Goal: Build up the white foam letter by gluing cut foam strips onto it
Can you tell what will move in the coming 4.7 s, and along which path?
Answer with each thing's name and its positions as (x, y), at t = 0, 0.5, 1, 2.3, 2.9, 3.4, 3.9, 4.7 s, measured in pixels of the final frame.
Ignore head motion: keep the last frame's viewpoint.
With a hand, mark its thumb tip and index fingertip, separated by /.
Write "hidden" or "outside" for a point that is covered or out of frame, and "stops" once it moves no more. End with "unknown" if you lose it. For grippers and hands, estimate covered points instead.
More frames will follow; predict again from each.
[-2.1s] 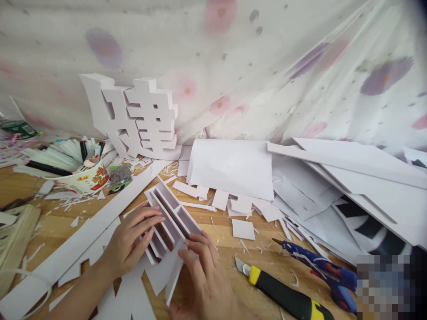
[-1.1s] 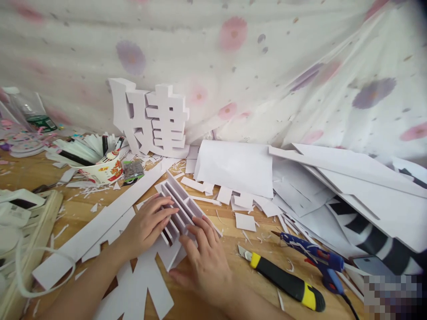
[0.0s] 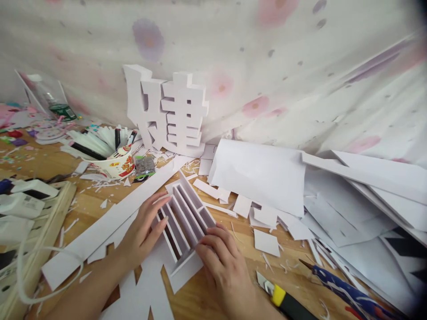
small white foam square: (185, 260) (185, 261) (182, 259) (182, 261) (183, 264) (208, 288) (184, 282) (186, 263)
black and yellow utility knife: (294, 308) (294, 308) (294, 308) (294, 308) (294, 308) (294, 308) (301, 308) (302, 312)
left hand: (165, 221)/(172, 200) (181, 289)/(177, 257) (172, 263)/(170, 266) (167, 271)/(168, 272) (167, 273)/(165, 282) (183, 280)/(182, 279) (170, 303)/(169, 309) (168, 270)/(172, 272)
right hand: (205, 253)/(195, 249) (208, 250)/(199, 239) (205, 250)/(198, 239) (204, 248)/(196, 241) (202, 254)/(195, 243) (293, 316)/(292, 289) (291, 317)/(288, 291) outside/(288, 293)

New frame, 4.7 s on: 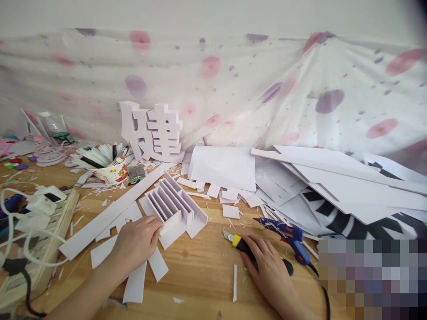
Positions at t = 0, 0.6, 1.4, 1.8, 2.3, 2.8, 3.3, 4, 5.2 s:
small white foam square: (171, 223) (181, 224) (233, 238) (239, 239) stops
black and yellow utility knife: (256, 252) (267, 242) (257, 241) (269, 247) (253, 243) (251, 244) (250, 240) (262, 256) (251, 242)
left hand: (158, 225)/(162, 231) (166, 231)/(170, 233) (220, 251)/(225, 236) (239, 247)/(239, 223) (235, 251)/(238, 236) (236, 251)/(238, 236) (238, 249)/(238, 237) (239, 247)/(238, 238) (238, 249)/(240, 241)
right hand: (244, 250)/(242, 236) (262, 244)/(256, 226) (257, 247)/(248, 224) (272, 251)/(264, 225) (262, 251)/(247, 226) (260, 251)/(245, 227) (265, 253)/(245, 228) (282, 272)/(255, 241) (257, 249)/(245, 226)

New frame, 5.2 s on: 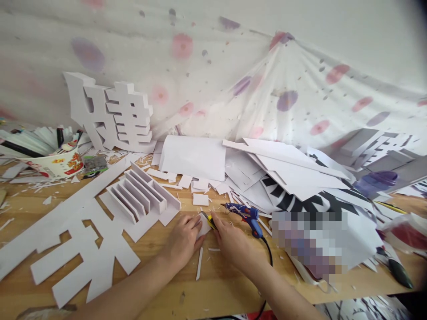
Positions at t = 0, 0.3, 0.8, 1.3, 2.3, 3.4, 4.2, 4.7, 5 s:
small white foam square: (204, 226) (204, 225) (204, 226) (203, 223) (200, 223) (209, 240) (194, 231) (191, 219) (192, 219)
black and yellow utility knife: (216, 226) (215, 225) (222, 234) (232, 248) hidden (234, 248) (222, 227) (222, 224) (215, 231)
left hand: (204, 233)/(206, 226) (204, 234)/(206, 225) (204, 234)/(205, 226) (202, 230)/(204, 223) (200, 232)/(198, 207) (197, 228)/(202, 220) (195, 228)/(205, 229) (194, 230)/(197, 210) (195, 234)/(197, 211)
right hand: (221, 232)/(212, 213) (224, 233)/(212, 213) (234, 241)/(216, 220) (236, 251)/(224, 231) (208, 214)/(211, 226) (204, 213)/(201, 216) (208, 223)/(202, 207) (221, 229)/(216, 215) (211, 235)/(207, 230)

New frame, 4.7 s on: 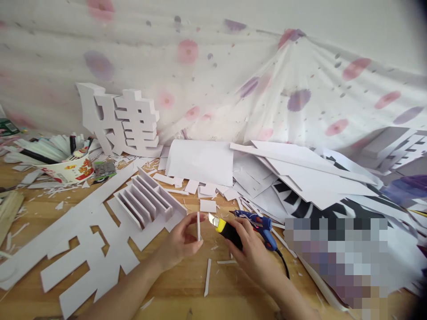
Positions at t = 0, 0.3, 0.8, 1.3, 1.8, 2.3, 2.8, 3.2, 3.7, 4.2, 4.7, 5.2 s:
small white foam square: (198, 228) (198, 227) (199, 230) (198, 235) (198, 249) (187, 230) (187, 228) (186, 233) (185, 231) (190, 245) (182, 233) (184, 227)
black and yellow utility knife: (231, 234) (223, 241) (222, 240) (224, 234) (232, 235) (233, 234) (221, 240) (212, 250) (212, 240) (225, 227) (228, 229) (222, 229)
left hand: (201, 240)/(204, 218) (202, 245)/(204, 219) (199, 248)/(205, 222) (196, 248)/(204, 224) (192, 262)/(212, 242) (174, 206)/(204, 217) (198, 243)/(199, 228) (195, 243)/(196, 230) (190, 240)/(191, 232) (188, 252)/(194, 242) (170, 211)/(205, 225) (180, 206)/(198, 212)
right hand: (230, 239)/(225, 223) (219, 246)/(215, 240) (216, 242)/(218, 241) (220, 235)/(217, 233) (226, 232)/(224, 231) (225, 230)/(226, 220) (217, 240)/(214, 237) (206, 252)/(203, 248) (208, 241)/(204, 238) (216, 224)/(215, 221) (219, 224)/(219, 221) (222, 232)/(222, 227)

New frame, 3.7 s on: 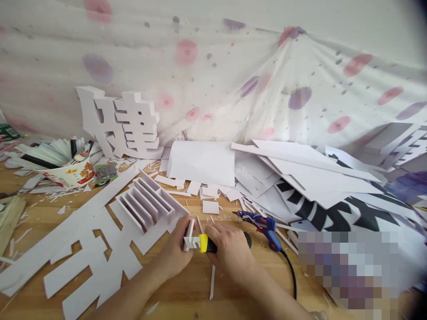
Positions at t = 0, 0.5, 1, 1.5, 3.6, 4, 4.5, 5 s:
small white foam square: (189, 234) (195, 248) (186, 236) (188, 231) (137, 200) stops
black and yellow utility knife: (216, 243) (229, 229) (232, 230) (226, 231) (230, 237) stops
blue hot glue gun: (260, 222) (260, 222) (260, 222) (260, 222) (179, 230) (178, 234) stops
left hand: (194, 243)/(195, 235) (192, 255)/(199, 245) (174, 214)/(209, 228) (183, 209)/(202, 214) (138, 191)/(134, 196) (137, 191)/(131, 199) (136, 190)/(127, 200) (136, 190)/(127, 200)
right hand: (213, 244)/(208, 241) (220, 226)/(218, 222) (222, 226)/(222, 222) (226, 234)/(226, 229) (176, 236)/(177, 233) (174, 240)/(176, 239) (172, 241)/(173, 236) (169, 240)/(173, 234)

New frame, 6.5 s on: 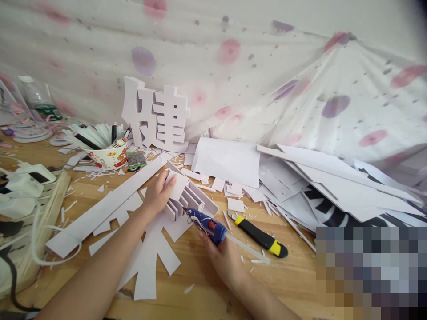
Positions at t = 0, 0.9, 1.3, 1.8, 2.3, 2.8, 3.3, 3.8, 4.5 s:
blue hot glue gun: (207, 225) (203, 226) (204, 227) (202, 228) (200, 228) (204, 229) (198, 232) (198, 232) (201, 232)
right hand: (202, 231)/(202, 225) (200, 233)/(201, 230) (199, 234)/(200, 232) (199, 234)/(199, 230) (197, 235)/(198, 232) (199, 236)/(199, 231) (195, 240)/(193, 233) (195, 239)/(195, 234) (198, 237)/(199, 232)

